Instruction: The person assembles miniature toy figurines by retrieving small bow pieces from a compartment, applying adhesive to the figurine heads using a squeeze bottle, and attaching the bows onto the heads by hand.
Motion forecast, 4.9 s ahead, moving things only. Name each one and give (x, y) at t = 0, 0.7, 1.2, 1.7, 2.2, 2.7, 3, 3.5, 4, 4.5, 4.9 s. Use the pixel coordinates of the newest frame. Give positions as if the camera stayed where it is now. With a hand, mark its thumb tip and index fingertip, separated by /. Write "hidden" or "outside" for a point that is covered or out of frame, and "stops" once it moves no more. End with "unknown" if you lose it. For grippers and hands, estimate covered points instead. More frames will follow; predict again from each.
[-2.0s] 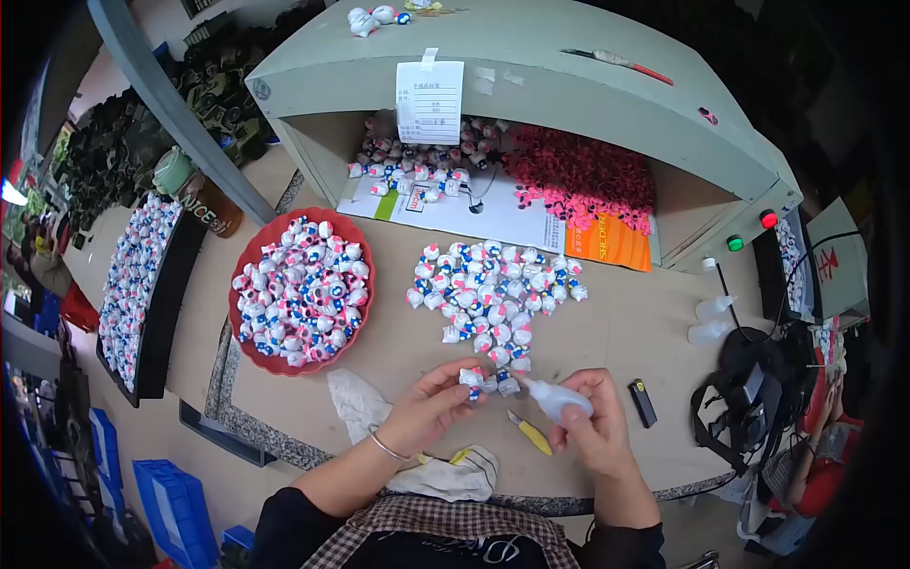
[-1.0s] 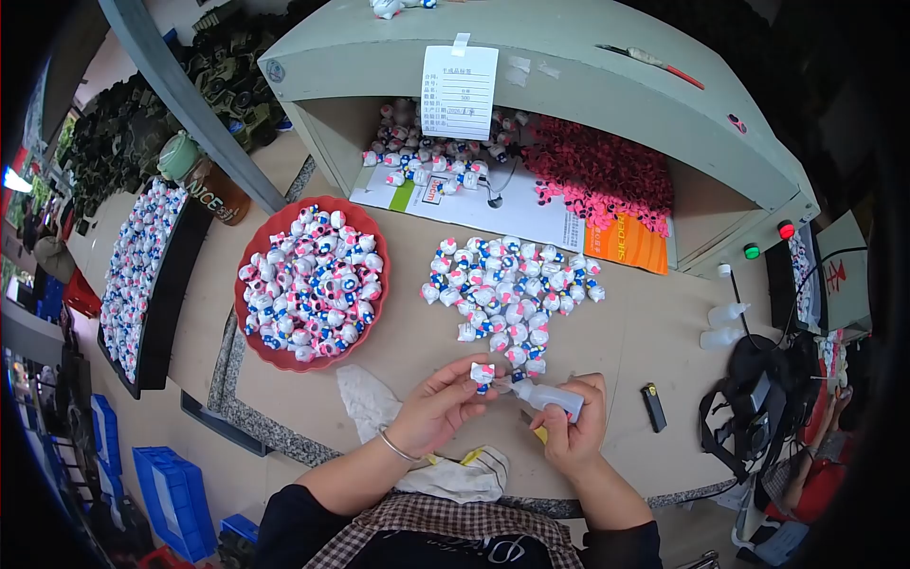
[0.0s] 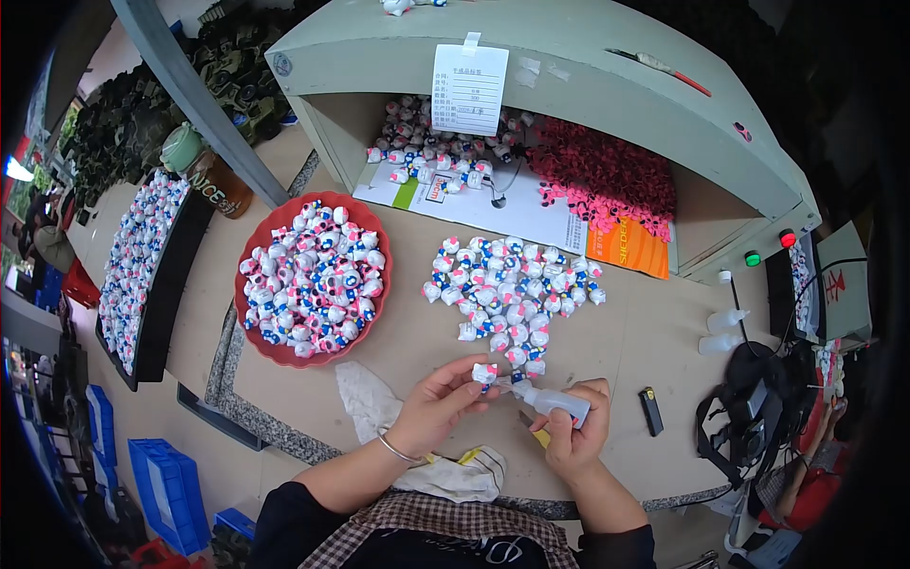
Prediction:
translucent glue squeeze bottle: (557, 405) (548, 410) (577, 380) (640, 295) (608, 225) (558, 412) (543, 406) (537, 396) (538, 406) (541, 402) (573, 382)
small white cat figurine: (485, 376) (484, 374) (484, 376) (499, 386) (486, 382) (498, 390) (499, 388) (496, 389) (501, 399) (476, 376) hidden
tiny pink bow: hidden hidden hidden hidden hidden (516, 406) (501, 399) (502, 391) (507, 399) (484, 377) hidden
left hand: (476, 388)/(484, 358) (475, 391)/(483, 358) (477, 391)/(485, 359) (488, 400)/(500, 369) (474, 397)/(487, 367) (489, 403)/(499, 370) (492, 404)/(501, 371) (490, 403)/(499, 376) (491, 411)/(504, 384) (458, 384)/(468, 356) (495, 398)/(504, 375)
right hand: (550, 411)/(563, 396) (540, 414)/(554, 398) (572, 388)/(584, 373) (618, 293)/(620, 286) (601, 232)/(611, 229) (523, 413)/(528, 405) (511, 407)/(515, 400) (506, 401)/(509, 388) (508, 411)/(516, 399) (513, 401)/(518, 381) (557, 391)/(567, 361)

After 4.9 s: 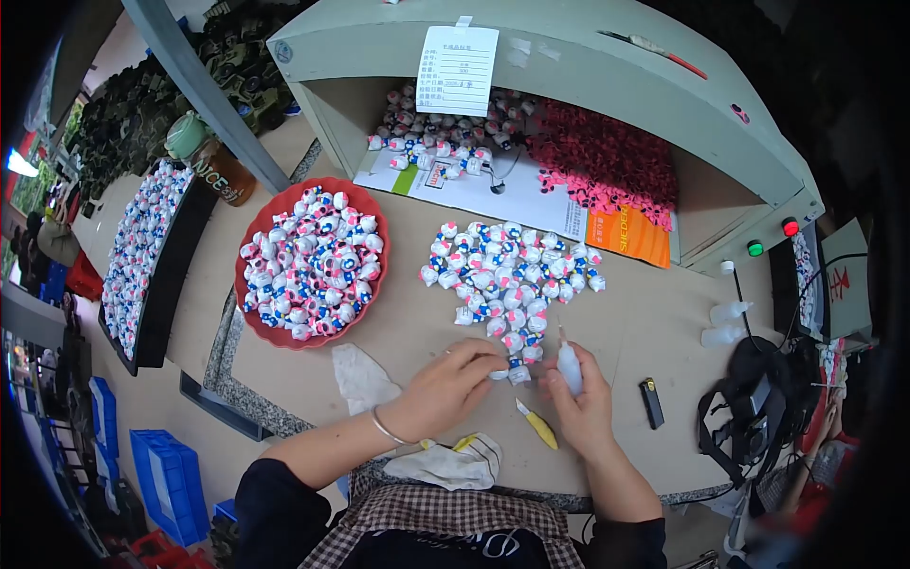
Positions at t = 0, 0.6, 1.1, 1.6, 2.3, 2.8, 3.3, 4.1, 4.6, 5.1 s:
translucent glue squeeze bottle: (570, 368) (550, 369) (549, 385) (548, 386) (545, 387) (550, 384) (547, 387) (541, 390) (582, 358) (593, 200)
small white cat figurine: (498, 373) (467, 357) (483, 360) (479, 358) (474, 356) stops
left hand: (490, 382)/(499, 358) (452, 363)/(469, 342) (471, 371)/(481, 344) unknown
right hand: (554, 377)/(565, 346) (540, 380)/(543, 354) (552, 397)/(557, 375) (545, 393)/(558, 375) (538, 392)/(553, 377) (542, 391)/(557, 376) (541, 391)/(553, 378) (534, 394)/(547, 382) (580, 366)/(590, 350) (595, 201)/(598, 195)

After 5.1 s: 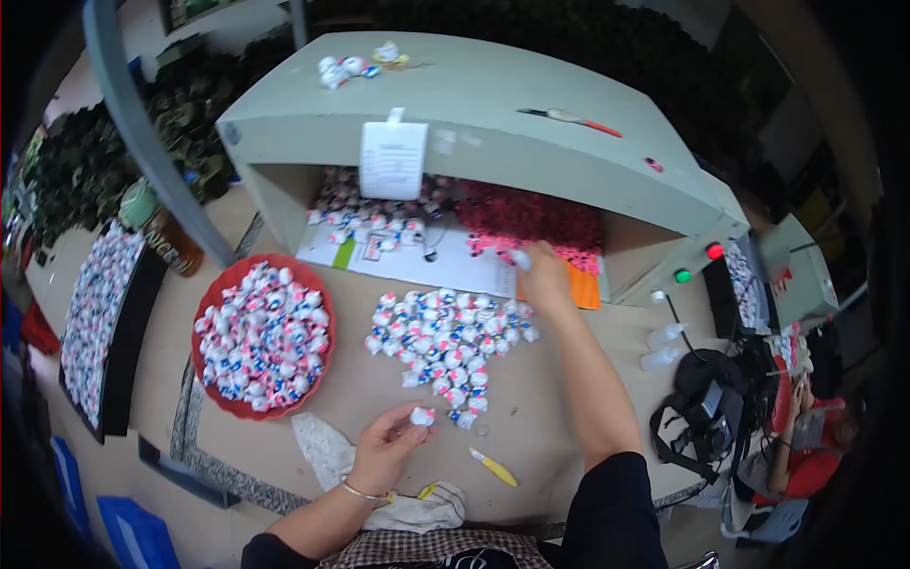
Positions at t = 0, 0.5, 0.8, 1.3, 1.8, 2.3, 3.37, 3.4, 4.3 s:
translucent glue squeeze bottle: (520, 259) (500, 263) (540, 273) (501, 424) (487, 429) (480, 436) (531, 419) (531, 419) (550, 377)
small white cat figurine: (422, 417) (417, 416) (415, 417) (411, 431) (444, 427) (441, 430) (290, 84) (297, 84) (312, 86)
left hand: (417, 432)/(415, 405) (422, 431)/(419, 401) (418, 432)/(417, 407) (434, 439)/(431, 412) (439, 444)/(442, 413) (435, 444)/(440, 417) (296, 99)/(288, 77) (301, 93)/(295, 75) (409, 418)/(405, 395)
right hand: (522, 260)/(525, 254) (520, 263)/(515, 254) (538, 277)/(540, 262) (472, 431)/(468, 424) (456, 437)/(460, 434) (451, 439)/(452, 424) (515, 431)/(515, 402) (515, 430)/(516, 400) (538, 383)/(548, 358)

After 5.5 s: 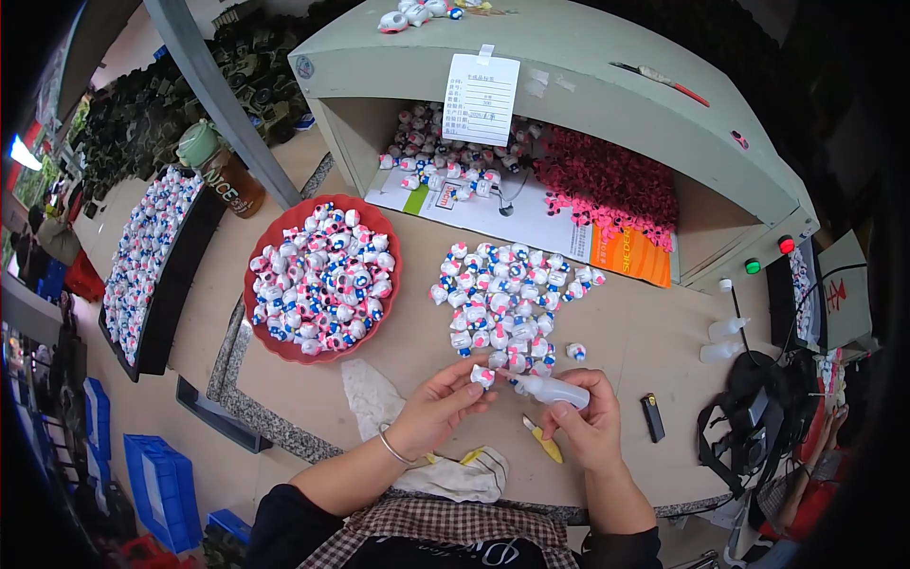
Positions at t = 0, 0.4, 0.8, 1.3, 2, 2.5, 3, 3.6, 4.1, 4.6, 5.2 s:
translucent glue squeeze bottle: (556, 391) (558, 399) (556, 395) (552, 398) (553, 400) (553, 400) (545, 402) (616, 333) (580, 220) (570, 392) (539, 388)
small white cat figurine: (482, 377) (480, 373) (481, 374) (483, 376) (478, 373) (484, 377) (480, 374) (489, 382) (484, 375) (494, 383) (496, 389)
tiny pink bow: hidden hidden hidden hidden hidden hidden hidden hidden hidden (523, 394) (503, 390)
right hand: (557, 403)/(563, 382) (555, 405)/(565, 390) (552, 400)/(562, 386) (548, 400)/(558, 386) (544, 404)/(558, 390) (545, 404)/(557, 389) (536, 409)/(550, 393) (599, 337)/(610, 322) (580, 226)/(588, 214) (531, 401)/(538, 394) (507, 398)/(514, 382)

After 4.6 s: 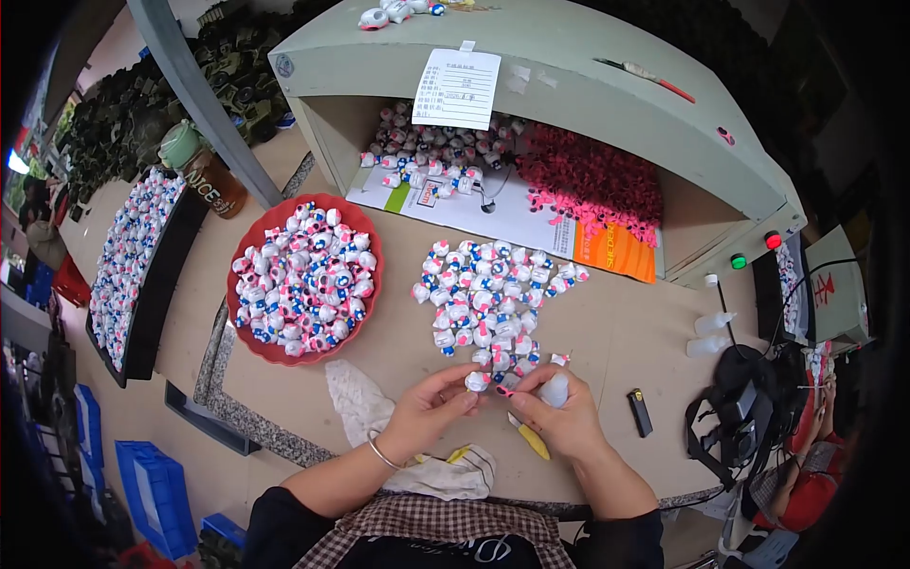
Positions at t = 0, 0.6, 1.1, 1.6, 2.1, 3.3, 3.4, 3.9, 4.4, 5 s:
translucent glue squeeze bottle: (555, 390) (524, 386) (518, 402) (560, 372) (568, 375) (535, 398) (534, 397) (539, 397) (539, 399) (530, 399)
small white cat figurine: (444, 340) (444, 340) (444, 340) (444, 340) (436, 350) (465, 373) (465, 374) (462, 371) (465, 371) (470, 375)
tiny pink bow: (508, 393) (488, 389) (485, 394) hidden hidden hidden hidden hidden hidden hidden
left hand: (471, 399)/(477, 365) (473, 401)/(483, 372) (467, 405)/(481, 377) (397, 340)/(395, 313) (442, 365)/(439, 340) (454, 383)/(466, 357) (454, 384)/(466, 359) (452, 385)/(463, 357) (458, 384)/(464, 356) (462, 390)/(468, 362)
right hand: (515, 400)/(523, 392) (492, 397)/(499, 381) (490, 403)/(492, 392) (539, 382)/(549, 350) (559, 381)/(567, 349) (528, 404)/(543, 387) (527, 403)/(543, 386) (529, 402)/(547, 388) (531, 404)/(544, 391) (520, 404)/(537, 389)

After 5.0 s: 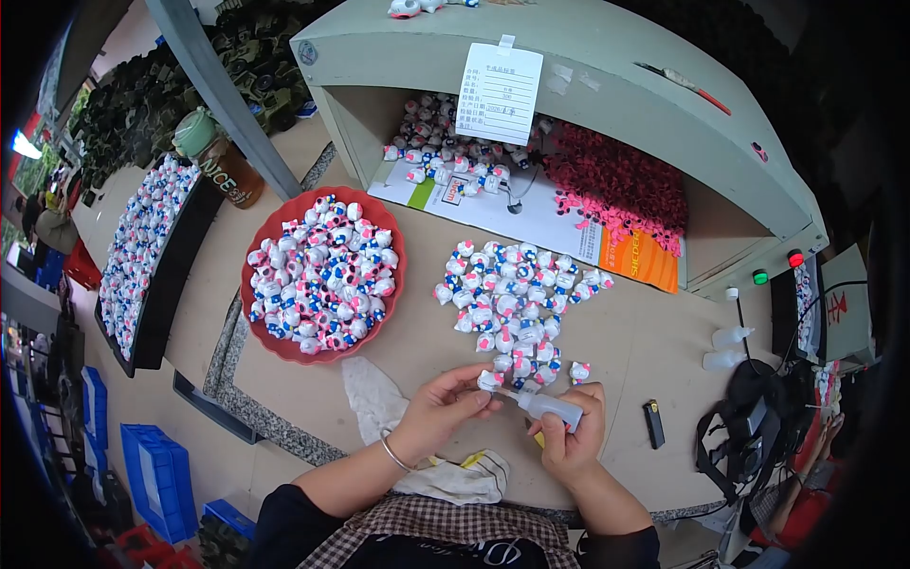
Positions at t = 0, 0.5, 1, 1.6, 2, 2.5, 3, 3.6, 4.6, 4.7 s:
translucent glue squeeze bottle: (552, 410) (556, 413) (622, 268) (623, 314) (546, 402) (535, 396) (532, 405) (590, 381) (568, 408) (554, 401)
tiny pink bow: hidden hidden hidden (585, 305) (503, 400) (500, 389) (500, 390) hidden hidden hidden
right hand: (541, 415)/(559, 400) (547, 418)/(566, 402) (603, 270)/(606, 259) (591, 312)/(592, 309) (512, 405)/(516, 402) (501, 399)/(507, 390) (500, 405)/(505, 388) (575, 388)/(588, 362) (574, 419)/(580, 398) (558, 412)/(565, 394)

